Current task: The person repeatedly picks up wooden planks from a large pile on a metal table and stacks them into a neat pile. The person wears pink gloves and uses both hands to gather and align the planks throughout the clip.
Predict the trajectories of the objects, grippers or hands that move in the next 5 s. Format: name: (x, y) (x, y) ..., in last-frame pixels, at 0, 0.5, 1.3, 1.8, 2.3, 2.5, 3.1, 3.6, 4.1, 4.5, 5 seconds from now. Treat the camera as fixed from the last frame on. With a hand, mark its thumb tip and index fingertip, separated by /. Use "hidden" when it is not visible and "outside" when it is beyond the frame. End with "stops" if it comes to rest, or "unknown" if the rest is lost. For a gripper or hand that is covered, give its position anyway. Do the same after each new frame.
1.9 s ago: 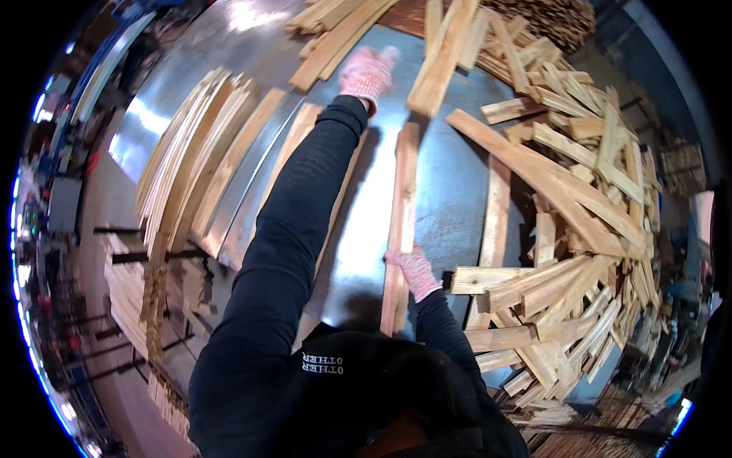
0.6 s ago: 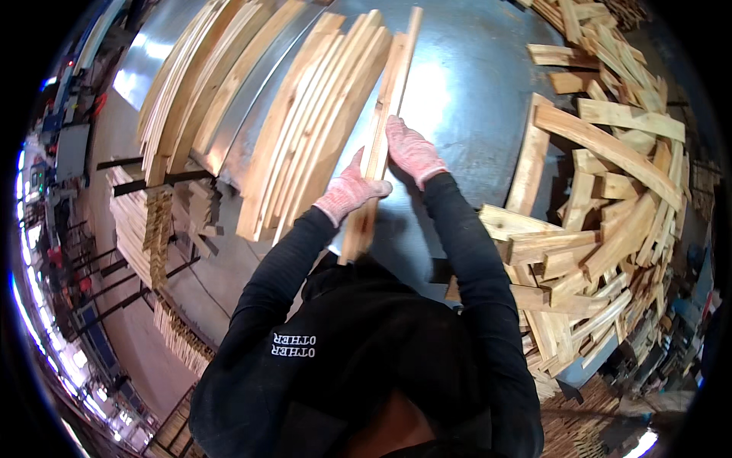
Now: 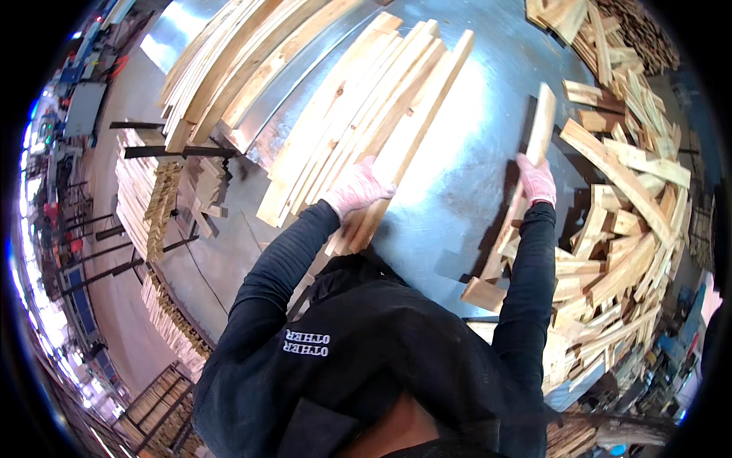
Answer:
wooden plank: (416, 137) (399, 149) hidden hidden hidden hidden hidden hidden hidden hidden hidden
wooden plank: (524, 183) (401, 143) hidden hidden hidden hidden hidden hidden hidden hidden hidden
bundle of wooden planks: (349, 114) (360, 124) (471, 62) (420, 131) (400, 129) (359, 122) (279, 84) (246, 48) (244, 42) stops
wooden plank: (623, 177) (623, 177) (623, 177) (623, 177) (623, 177) (623, 177) (623, 177) (582, 162) (519, 147) (505, 151) (444, 138)
wooden plank: hidden hidden hidden (608, 228) (608, 228) (608, 228) (608, 228) (608, 228) (608, 228) (592, 144) (465, 131)
left hand: (394, 188)/(382, 168) (310, 95)/(289, 104) outside (383, 148)/(375, 117) (276, 92)/(256, 74) (256, 102)/(254, 92) (207, 76)/(189, 56) (201, 76)/(186, 53) (423, 129)/(436, 142) (434, 213)/(438, 200) (415, 201)/(401, 174)
right hand: (521, 155)/(541, 162) (423, 110)/(449, 115) (560, 46)/(554, 35) (445, 162)/(472, 144) (395, 180)/(439, 158) (342, 172)/(390, 150) (260, 129)/(290, 100) (293, 62)/(319, 36) (469, 161)/(485, 148) (581, 135)/(570, 140) (436, 173)/(438, 167)

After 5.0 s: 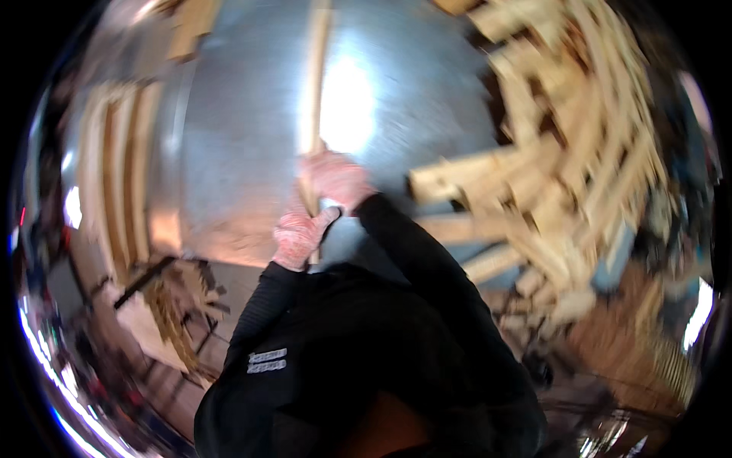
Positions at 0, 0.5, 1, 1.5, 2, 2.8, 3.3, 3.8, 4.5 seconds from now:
wooden plank: (310, 132) (280, 153) (302, 207) hidden hidden hidden hidden hidden hidden
wooden plank: (317, 114) (294, 161) (315, 208) hidden hidden hidden hidden hidden hidden
wooden plank: (475, 227) (499, 231) (423, 205) (291, 157) (248, 180) hidden hidden hidden hidden
wooden plank: hidden hidden (529, 264) (491, 220) (350, 166) (268, 179) (277, 176) (345, 235) hidden
wooden plank: hidden hidden hidden hidden hidden (610, 125) (619, 129) (570, 178) (222, 15)
wooden plank: hidden hidden hidden hidden hidden hidden (602, 255) (602, 255) (580, 99)
bundle of wooden planks: hidden hidden hidden (272, 145) (245, 172) (244, 163) (243, 155) (254, 186) (254, 186)
left hand: (324, 203)/(301, 186) (289, 246)/(256, 223) (407, 253)/(399, 239) (291, 206)/(249, 185) (259, 211)/(232, 204) (267, 231)/(223, 201) (283, 209)/(245, 179) (499, 242)/(499, 224) (222, 84)/(223, 86)
right hand: (322, 169)/(323, 160) (481, 226)/(490, 202) (495, 255)/(522, 225) (525, 262)/(544, 221) (391, 207)/(402, 199) (275, 146)/(278, 150) (583, 115)/(610, 130) (579, 188)/(604, 181) (557, 183)/(581, 162)

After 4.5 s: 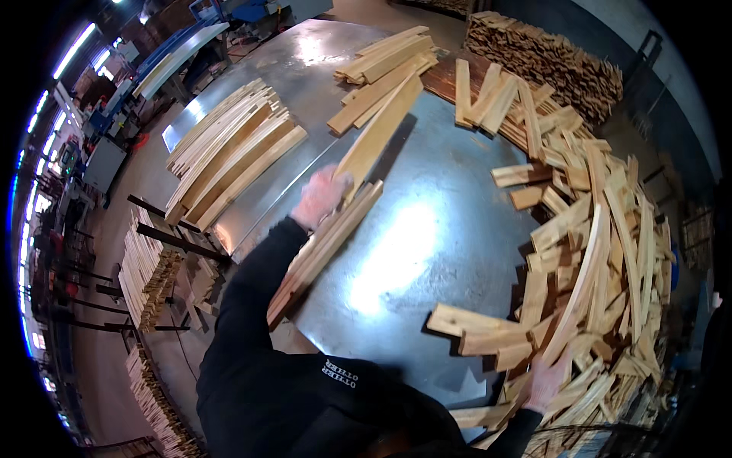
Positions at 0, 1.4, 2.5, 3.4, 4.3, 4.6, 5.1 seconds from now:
wooden plank: (579, 284) (351, 243) hidden hidden hidden hidden hidden
wooden plank: hidden (598, 246) (536, 241) (399, 230) hidden hidden hidden
wooden plank: hidden (626, 271) (591, 316) (413, 240) hidden hidden hidden
wooden plank: hidden hidden (628, 330) (569, 326) (493, 303) (463, 292) (429, 292)
wooden plank: hidden hidden (549, 313) (549, 313) (503, 323) (507, 318) (496, 328)
wooden plank: hidden hidden hidden hidden (614, 232) (604, 225) (539, 278)
left hand: (352, 175)/(350, 176) (335, 293)/(318, 252) (491, 270)/(513, 275) (371, 301)/(401, 289) (450, 328)/(460, 315) (411, 314)/(433, 322) (423, 311)/(415, 304)
right hand: (542, 356)/(570, 342) (562, 306)/(599, 310) (568, 340)/(576, 315) (537, 322)/(569, 330) (472, 341)/(484, 331) (595, 263)/(625, 243) (494, 319)/(541, 304)

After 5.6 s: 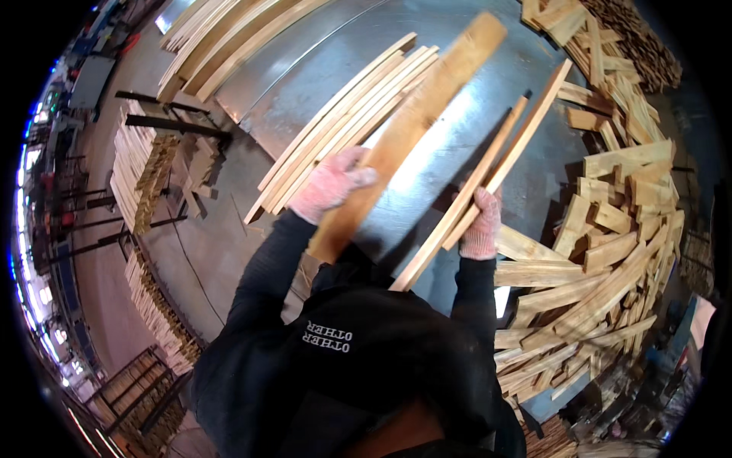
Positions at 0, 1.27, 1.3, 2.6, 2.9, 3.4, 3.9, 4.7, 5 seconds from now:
wooden plank: (403, 135) (284, 120) (284, 119) (241, 18) (236, 20) (235, 31) hidden hidden hidden
wooden plank: (463, 197) (366, 135) (366, 135) hidden hidden hidden hidden hidden hidden
wooden plank: (511, 152) (426, 152) (427, 152) outside outside outside hidden hidden hidden
bundle of wooden planks: (337, 120) (337, 120) (337, 120) (337, 120) (337, 120) (347, 131) (353, 116) stops
wooden plank: hidden hidden hidden hidden hidden hidden hidden (610, 304) (572, 328)
left hand: (375, 172)/(374, 153) (260, 150)/(273, 142) (259, 151)/(270, 142) (228, 44)/(217, 42) (227, 27)/(217, 17) (249, 61)/(251, 45) (264, 59)/(263, 38) (563, 302)/(567, 280) (566, 305)/(556, 305)
right hand: (483, 192)/(488, 168) (396, 178)/(384, 162) (399, 178)/(388, 167) (430, 147)/(451, 127) (413, 176)/(428, 163) (399, 166)/(411, 154) (392, 169)/(406, 155) (599, 292)/(610, 305) (558, 340)/(574, 337)

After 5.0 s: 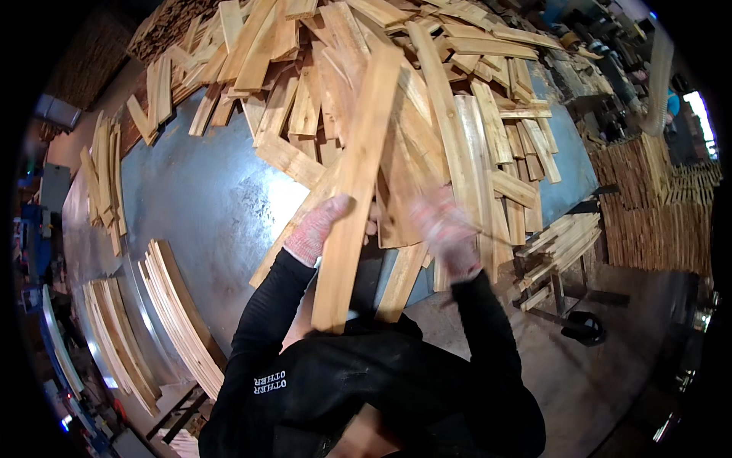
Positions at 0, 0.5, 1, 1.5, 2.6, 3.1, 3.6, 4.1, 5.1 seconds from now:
bundle of wooden planks: (181, 318) (181, 318) (181, 318) (181, 318) (180, 323) (195, 313) (89, 262) (187, 294) (134, 334)
wooden plank: (357, 183) (317, 182) (346, 214) (294, 236) (189, 289) hidden hidden hidden hidden
wooden plank: (448, 120) (394, 151) (401, 164) (315, 246) (166, 306) hidden hidden hidden hidden
wooden plank: (480, 177) (480, 177) (480, 177) (492, 164) (246, 228) (206, 289) hidden hidden hidden
left hand: (346, 199)/(366, 199) (333, 197)/(336, 192) (347, 218)/(348, 210) (316, 247)/(309, 230) (221, 308)/(195, 311) (173, 306)/(165, 302) (77, 281)/(70, 259) (186, 312)/(181, 299) (161, 354)/(146, 348)
right hand: (407, 208)/(428, 170) (393, 238)/(407, 209) (386, 241)/(407, 199) (471, 232)/(495, 210) (256, 226)/(259, 221) (194, 261)/(199, 238) (81, 199)/(86, 178) (211, 287)/(221, 251) (172, 351)/(170, 334)

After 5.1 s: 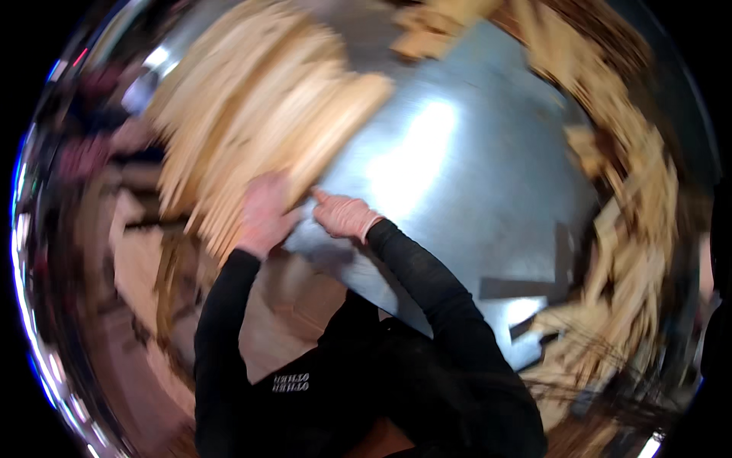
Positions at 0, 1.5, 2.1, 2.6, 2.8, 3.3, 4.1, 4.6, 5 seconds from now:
bundle of wooden planks: (300, 149) (316, 180) stops
wooden plank: hidden (541, 272) (410, 164) (268, 177) stops
wooden plank: hidden (588, 259) (558, 265) (510, 258) (492, 262) (518, 287) (481, 254) (510, 280) (517, 275)
wooden plank: hidden hidden hidden (576, 307) (582, 306) (537, 297) (494, 258) (526, 290) (532, 287)
wooden plank: hidden (571, 286) (571, 286) (571, 286) (571, 286) (571, 286) (493, 274) (525, 272) (521, 270)
wooden plank: hidden hidden hidden (583, 314) (583, 314) (583, 314) (634, 313) (556, 277) (535, 293)
left hand: (294, 204)/(280, 176) (532, 251)/(534, 245) (331, 212)/(325, 206) (417, 220)/(415, 214) (503, 276)/(504, 267) (516, 295)/(512, 295) (480, 260)/(475, 250) (510, 267)/(507, 264) (528, 263)/(516, 254)
right hand: (319, 220)/(328, 196) (567, 318)/(578, 297) (546, 280)/(572, 264) (512, 279)/(506, 264) (553, 280)/(580, 291) (523, 321)/(545, 303) (595, 283)/(609, 278) (539, 314)/(561, 296) (602, 322)/(616, 316)

